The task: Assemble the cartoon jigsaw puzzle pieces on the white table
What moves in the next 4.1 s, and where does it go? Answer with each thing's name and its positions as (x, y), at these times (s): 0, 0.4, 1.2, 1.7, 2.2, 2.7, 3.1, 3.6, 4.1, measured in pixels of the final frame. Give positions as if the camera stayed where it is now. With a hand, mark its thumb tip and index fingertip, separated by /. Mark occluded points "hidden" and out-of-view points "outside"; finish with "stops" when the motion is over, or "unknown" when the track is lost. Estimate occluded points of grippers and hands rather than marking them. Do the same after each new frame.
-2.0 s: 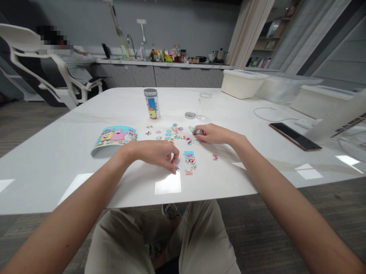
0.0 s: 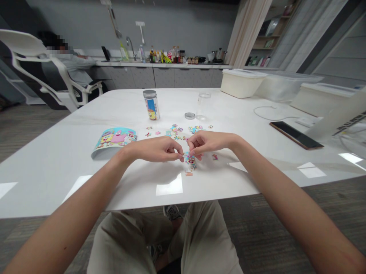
pale blue-white puzzle piece: (185, 156) (185, 157) (185, 159) (186, 157) (187, 154) (187, 154) (188, 154) (188, 154) (175, 164)
left hand: (181, 160)/(181, 165) (181, 160)/(181, 165) (183, 164)/(182, 169) (183, 161)/(181, 166) (188, 153)/(184, 157) (187, 155)/(185, 157) (186, 157)/(184, 159) (188, 157)/(185, 162) (180, 160)/(178, 162)
right hand: (190, 158)/(195, 157) (190, 159)/(195, 158) (188, 155)/(191, 158) (188, 155)/(192, 157) (190, 164)/(192, 159) (188, 162)/(194, 159) (189, 165)/(195, 160) (190, 167)/(194, 162) (188, 143)/(196, 145)

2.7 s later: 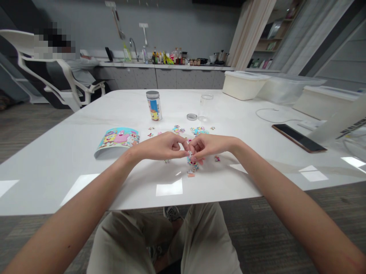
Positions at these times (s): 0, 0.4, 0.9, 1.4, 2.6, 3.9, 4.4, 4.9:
pale blue-white puzzle piece: (189, 155) (190, 155) (190, 155) (177, 164) stops
left hand: (189, 156)/(187, 158) (189, 158)/(187, 160) (191, 158)/(187, 163) (182, 160)/(180, 163) (176, 155)/(162, 157) (143, 129)/(142, 133) (140, 132)/(143, 133) (149, 134)/(150, 133)
right hand: (191, 163)/(196, 160) (192, 166)/(198, 161) (193, 168)/(197, 163) (191, 144)/(198, 146) (212, 138)/(216, 139) (211, 134)/(211, 136) (208, 132)/(207, 135) (202, 133)/(199, 136)

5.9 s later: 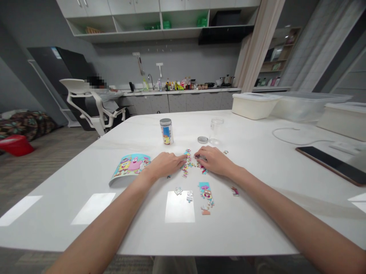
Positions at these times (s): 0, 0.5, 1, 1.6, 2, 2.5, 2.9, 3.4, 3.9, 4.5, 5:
white and pink puzzle piece: hidden hidden hidden (196, 160) (196, 170) (198, 175) (194, 173) (190, 170) (190, 172) (195, 170) (196, 173)
left hand: (184, 162)/(185, 156) (182, 162)/(183, 156) (179, 162)/(178, 159) (184, 163)/(184, 158) (196, 171)/(194, 173) (196, 177)/(194, 179) (182, 157)/(178, 160) (191, 172)/(188, 175) (194, 172)/(188, 175) (187, 157)/(180, 163) (179, 158)/(178, 158)
right hand: (198, 159)/(194, 158) (203, 150)/(201, 148) (198, 158)/(196, 157) (198, 161)/(198, 161) (197, 172)/(199, 171) (197, 171)/(197, 173) (207, 154)/(201, 156) (192, 171)/(189, 170) (190, 174)/(190, 168) (198, 169)/(196, 170) (202, 162)/(196, 163)

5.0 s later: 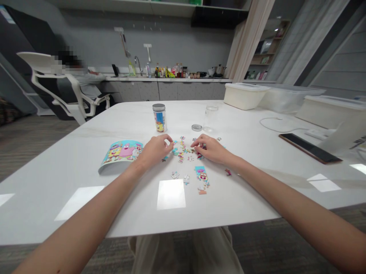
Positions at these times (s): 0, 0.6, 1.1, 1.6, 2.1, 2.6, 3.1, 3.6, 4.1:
turquoise patterned puzzle piece: hidden hidden hidden hidden hidden hidden (173, 147) (171, 147) (191, 152)
left hand: (173, 145)/(172, 145) (174, 148)/(171, 148) (175, 149)/(172, 147) (177, 145)/(172, 149) (176, 147)/(174, 150) (172, 145)/(173, 148) (174, 146)/(172, 149) (170, 147)/(170, 149) (191, 153)/(190, 157)
right hand: (196, 148)/(191, 149) (197, 148)/(193, 150) (196, 150)/(193, 152) (197, 149)/(193, 151) (200, 149)/(194, 152) (205, 148)/(194, 149) (205, 147)/(195, 146) (199, 150)/(196, 143) (192, 151)/(193, 140)

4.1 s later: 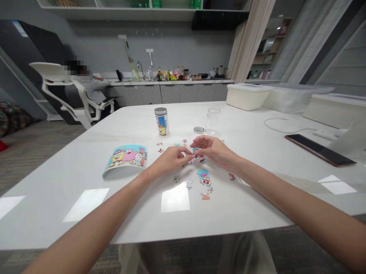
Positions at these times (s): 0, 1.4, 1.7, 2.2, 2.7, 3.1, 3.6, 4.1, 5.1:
turquoise patterned puzzle piece: (193, 155) (177, 151) (191, 154) (189, 150) (189, 152) stops
left hand: (194, 157)/(192, 160) (179, 152)/(177, 155) (193, 157)/(190, 159) (191, 152)/(187, 155) (193, 152)/(188, 156) (192, 151)/(188, 154) (191, 154)/(188, 157) stops
right hand: (195, 154)/(195, 144) (196, 156)/(195, 143) (194, 156)/(194, 145) (192, 150)/(194, 151) (191, 155)/(192, 151) (192, 156)/(191, 150) (191, 154)/(193, 153) stops

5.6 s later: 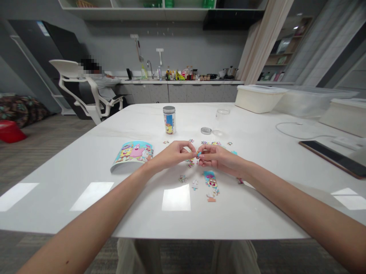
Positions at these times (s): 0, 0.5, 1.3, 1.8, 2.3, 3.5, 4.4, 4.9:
turquoise patterned puzzle piece: (197, 155) (197, 155) (191, 148) (185, 155) hidden hidden hidden hidden
pile of loose colorful puzzle pieces: hidden hidden (193, 156) (193, 156) (198, 154) (194, 152) (200, 151) (202, 152)
left hand: (198, 155)/(194, 157) (197, 155)/(193, 157) (192, 151)/(189, 153) (184, 153)/(184, 154) (177, 152)/(167, 146) (165, 145)/(161, 142) (183, 143)/(181, 143) (180, 149)/(181, 149)
right hand: (199, 158)/(199, 155) (199, 159)/(197, 156) (202, 146)/(202, 142) (203, 147)/(205, 143) (218, 143)/(217, 141) (208, 149)/(203, 140) (216, 136)/(208, 137) (231, 152)/(226, 149)

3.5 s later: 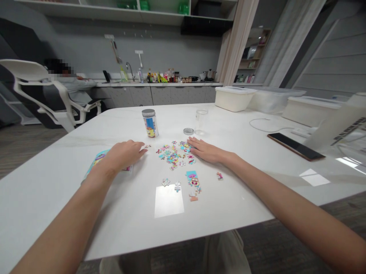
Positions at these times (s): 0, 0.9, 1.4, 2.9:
left hand: (147, 150)/(143, 147) (164, 146)/(163, 146) (162, 152)/(164, 152) (168, 157)/(170, 150)
right hand: (191, 149)/(186, 141) (196, 136)/(190, 138) (212, 150)/(207, 147) (213, 169)/(205, 162)

